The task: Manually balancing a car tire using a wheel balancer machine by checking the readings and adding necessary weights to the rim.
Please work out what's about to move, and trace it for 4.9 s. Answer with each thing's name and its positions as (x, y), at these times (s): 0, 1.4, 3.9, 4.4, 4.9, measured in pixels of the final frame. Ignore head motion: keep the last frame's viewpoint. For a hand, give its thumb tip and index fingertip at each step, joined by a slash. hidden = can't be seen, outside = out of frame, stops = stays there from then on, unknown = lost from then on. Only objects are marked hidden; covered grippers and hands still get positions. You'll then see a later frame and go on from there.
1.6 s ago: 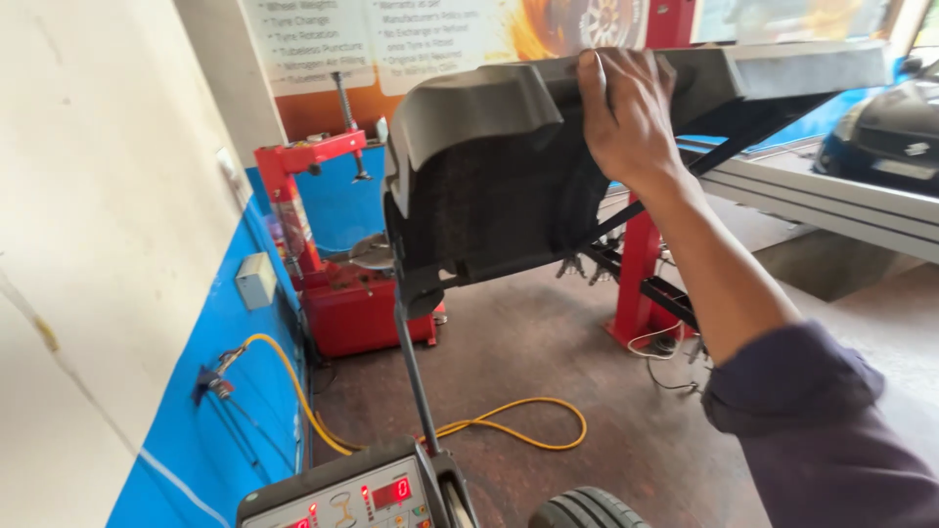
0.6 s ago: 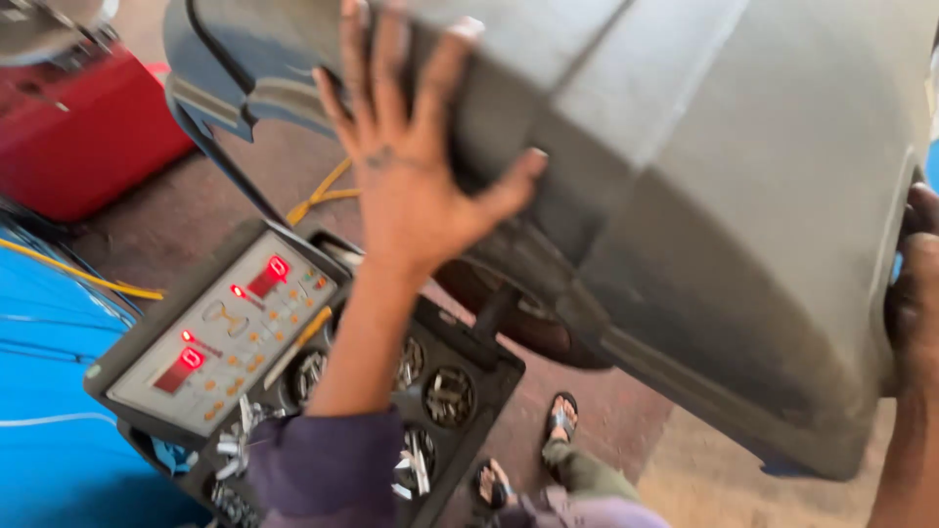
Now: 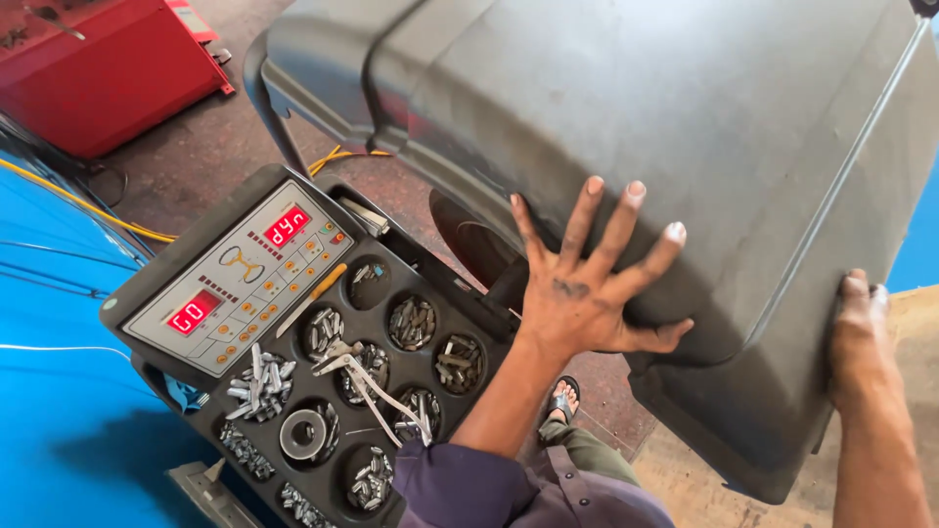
dark gray balancer hood: (660, 147) (671, 95) (709, 67) (696, 84) (670, 88)
left hand: (689, 321)/(682, 230) (731, 310)/(740, 240) unknown
right hand: (856, 274)/(873, 279) (816, 258)/(872, 220) (854, 238)/(919, 198) (842, 237)/(904, 198) (825, 236)/(886, 198)

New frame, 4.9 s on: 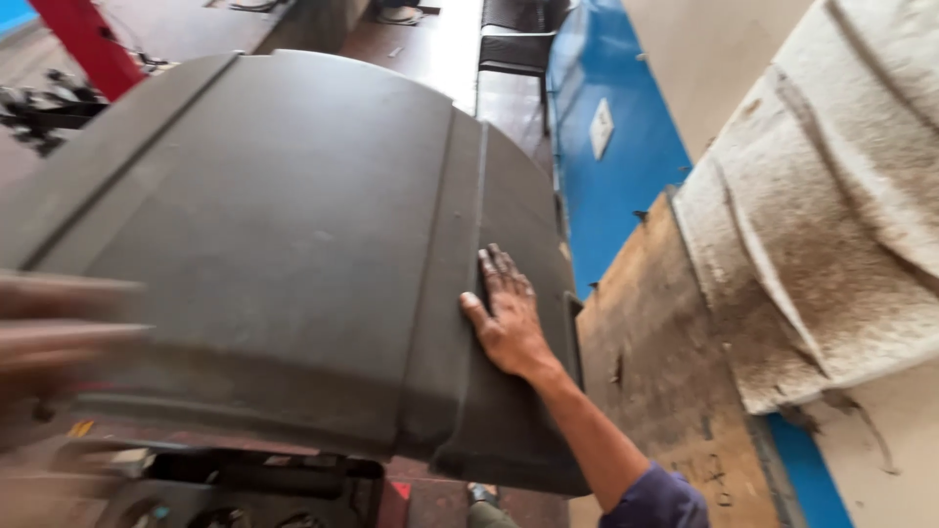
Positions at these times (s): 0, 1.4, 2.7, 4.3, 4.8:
dark gray balancer hood: (293, 249) (276, 264) (314, 313) hidden hidden
car tire on steel rim: hidden hidden hidden (237, 456) (342, 377)
right hand: (465, 297)/(486, 253) (460, 313)/(480, 267) (500, 366)/(484, 327) unknown

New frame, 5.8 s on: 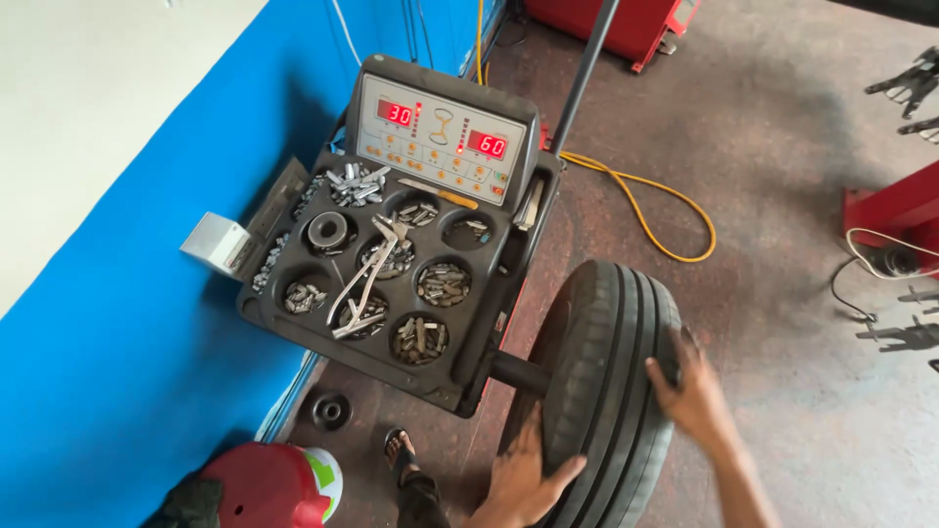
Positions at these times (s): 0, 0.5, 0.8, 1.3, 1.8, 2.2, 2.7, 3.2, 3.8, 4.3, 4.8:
car tire on steel rim: (594, 396) (592, 403) (595, 404) (594, 402) (593, 386) (596, 387) (590, 374) (580, 370) (569, 366) (553, 347) (556, 342)
metal wheel weight hammer pliers: (368, 268) (368, 268) (368, 268) (368, 268) (368, 268) (368, 268) (368, 268) (390, 251) (401, 272) (474, 298) (614, 279)
left hand: (582, 464)/(530, 405) (604, 391)/(551, 342) (599, 401)/(545, 355) (595, 397)/(546, 356) (593, 396)/(544, 355) (593, 394)/(543, 351) (422, 304)/(403, 286) (388, 275)/(375, 261) (404, 282)/(406, 280) (418, 262)/(421, 242) (356, 187)/(353, 178)
right hand: (650, 362)/(674, 327) (648, 386)/(674, 359) (647, 384)/(673, 358) (649, 389)/(671, 362) (648, 386)/(672, 361) (647, 386)/(671, 357) (638, 384)/(680, 360) (622, 383)/(659, 364) (601, 375)/(652, 358) (445, 342)/(452, 333) (607, 326)/(634, 319)

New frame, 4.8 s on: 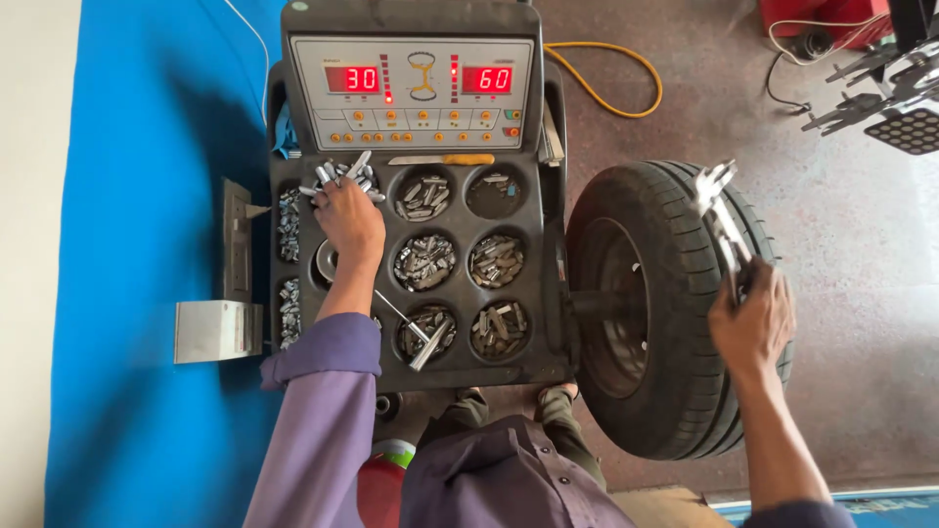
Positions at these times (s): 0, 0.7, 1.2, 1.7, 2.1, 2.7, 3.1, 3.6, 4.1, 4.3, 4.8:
car tire on steel rim: (675, 311) (690, 316) (715, 317) (749, 305) (767, 288) (700, 313) (691, 311) (711, 301) (715, 304) (724, 304) (726, 303)
metal wheel weight hammer pliers: (723, 227) (716, 241) (724, 247) (772, 248) (862, 308) (823, 412) (829, 367) (795, 343) (865, 320) outside (930, 393)
shiny silver clip-on wheel weight: hidden (480, 282) (625, 287) (677, 273) (712, 263) (646, 314) (639, 318) (657, 315) stops
left hand: (357, 200)/(347, 188) (492, 295)/(484, 274) (640, 293)/(648, 272) (699, 257)/(695, 250) (772, 258)/(765, 245) (712, 301)/(703, 302) (703, 301)/(696, 308) (722, 290)/(718, 290) (726, 291)/(719, 283) (733, 290)/(726, 281) (733, 282)/(730, 280)
right hand: (730, 280)/(756, 264) (723, 292)/(748, 273) (722, 301)/(748, 279) (743, 298)/(765, 287) (806, 345)/(792, 338) (795, 427)/(781, 420) (797, 391)/(793, 385) (799, 377)/(772, 362) (844, 364)/(853, 350) (878, 382)/(897, 393) (867, 400)/(869, 405)

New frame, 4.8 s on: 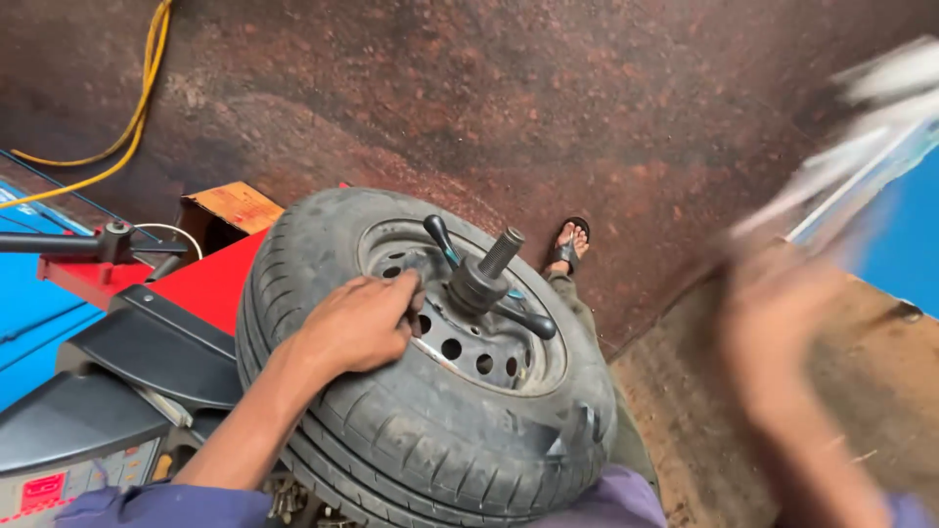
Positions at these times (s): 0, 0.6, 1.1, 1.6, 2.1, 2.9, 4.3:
car tire on steel rim: (425, 356) (415, 361) (415, 383) outside outside outside outside
metal wheel weight hammer pliers: (851, 154) (489, 366) (539, 256) (649, 262) (471, 419) outside (191, 525)
left hand: (403, 321)/(407, 302) (405, 333)/(399, 299) (379, 337)/(367, 300) outside outside/(308, 495) outside/(248, 518) outside
right hand: (747, 243)/(765, 227) (533, 447)/(507, 361) (558, 373)/(548, 308) (653, 362)/(723, 288) (508, 476)/(532, 455) outside outside/(251, 510)

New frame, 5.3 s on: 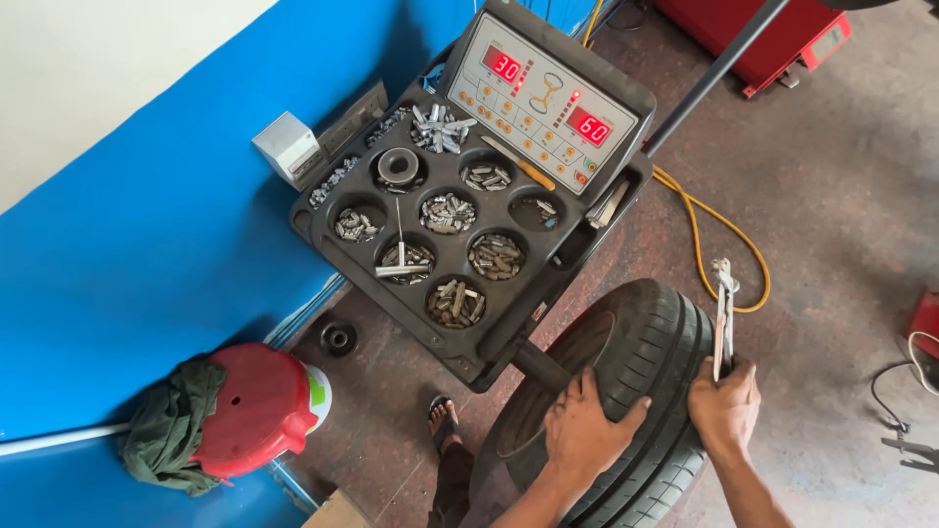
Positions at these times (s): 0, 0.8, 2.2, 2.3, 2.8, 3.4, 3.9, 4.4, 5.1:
car tire on steel rim: (605, 408) (595, 402) (591, 373) (592, 371) (593, 369) (606, 381) (589, 377) (585, 373) (568, 375)
metal wheel weight hammer pliers: (723, 320) (712, 303) (701, 286) (701, 285) (698, 281) (708, 303) (696, 302) (694, 301) (607, 285)
dull gray clip-on wheel weight: hidden hidden hidden hidden hidden (496, 323) (561, 367) (580, 357) (573, 351)
left hand: (647, 407)/(583, 369) (636, 393)/(576, 358) (454, 303)/(454, 286) (456, 301)/(457, 286) (449, 304)/(456, 288) (482, 320)/(484, 312) (553, 364)/(552, 356) (577, 364)/(575, 363) (571, 366)/(572, 359)
right hand: (709, 360)/(729, 360) (701, 346)/(718, 347) (692, 325)/(705, 322) (691, 326)/(705, 322) (691, 319)/(703, 317) (695, 338)/(713, 335) (684, 336)/(694, 329) (685, 336)/(691, 327) (621, 322)/(618, 317)

